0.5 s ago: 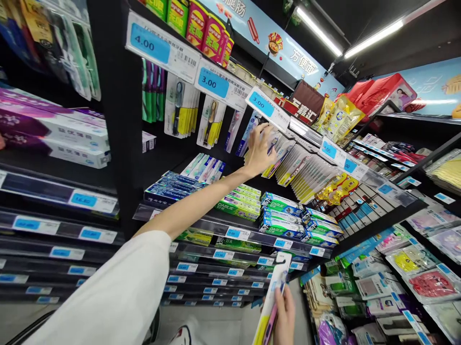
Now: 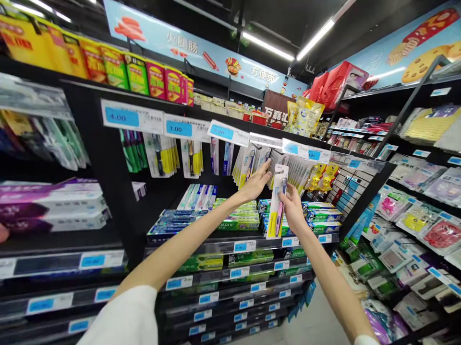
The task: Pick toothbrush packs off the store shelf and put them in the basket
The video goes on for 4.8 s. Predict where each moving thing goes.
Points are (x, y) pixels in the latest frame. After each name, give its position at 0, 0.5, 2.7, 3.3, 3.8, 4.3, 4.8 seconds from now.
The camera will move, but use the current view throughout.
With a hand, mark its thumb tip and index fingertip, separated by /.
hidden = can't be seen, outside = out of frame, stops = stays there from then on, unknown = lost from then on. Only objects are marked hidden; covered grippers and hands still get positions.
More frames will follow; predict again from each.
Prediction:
white and yellow toothbrush pack with purple brush: (277, 201) (270, 183) hidden hidden hidden hidden hidden
left hand: (272, 172)/(273, 159) (271, 184)/(273, 161) outside unknown
right hand: (279, 190)/(283, 184) (274, 169)/(278, 163) unknown

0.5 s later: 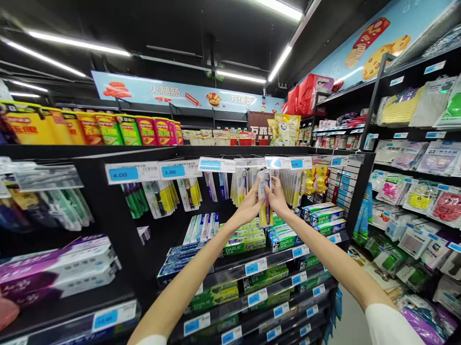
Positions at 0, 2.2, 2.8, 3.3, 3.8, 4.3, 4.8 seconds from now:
left hand: (266, 198)/(263, 177) outside unknown

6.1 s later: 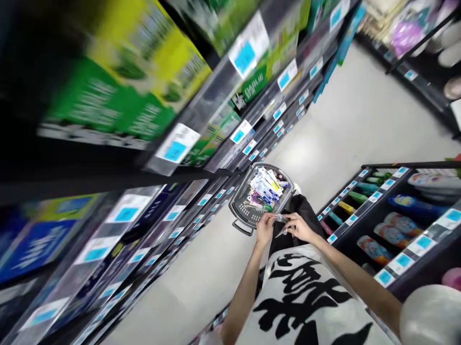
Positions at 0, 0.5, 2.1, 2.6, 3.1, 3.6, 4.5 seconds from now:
white and yellow toothbrush pack with blue brush: (276, 218) (324, 237) (434, 332) (432, 335) (415, 310) (427, 320) (401, 302)
white and yellow toothbrush pack with dark purple brush: (287, 224) (341, 248) outside outside outside outside outside
left hand: (275, 217)/(275, 218) (310, 249)/(297, 216) outside/(459, 298) (426, 338)/(439, 287) (408, 313)/(419, 271) (420, 316)/(440, 286) (385, 294)/(415, 273)
right hand: (286, 230)/(284, 231) (338, 257)/(326, 247) outside/(449, 218) outside/(449, 233) outside/(442, 222) outside/(445, 250) outside/(444, 245)

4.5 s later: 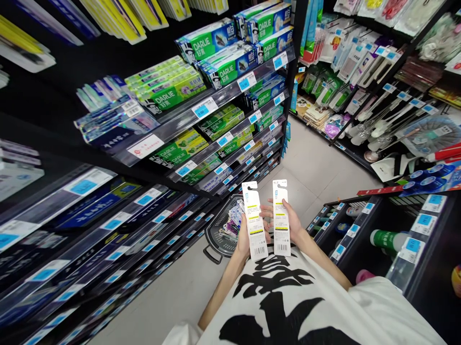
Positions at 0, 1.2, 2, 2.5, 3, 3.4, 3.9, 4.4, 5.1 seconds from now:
white and yellow toothbrush pack with dark purple brush: (281, 218) (279, 214) (277, 213) (280, 219) (278, 212) (280, 210) (281, 211) (281, 210) (281, 207)
left hand: (244, 212)/(265, 214) (243, 210)/(262, 210) (257, 214)/(255, 210) (260, 214)/(258, 207) (258, 214)/(257, 206) (258, 214)/(255, 204) (258, 215)/(255, 208) (260, 214)/(256, 208) (259, 210)/(257, 201)
right hand: (280, 198)/(269, 199) (274, 201)/(273, 205) (277, 196)/(271, 204) (275, 208)/(274, 207) (277, 206)/(272, 201) (275, 200)/(277, 204) (274, 202)/(277, 206) (285, 193)/(276, 202) (280, 198)/(276, 198)

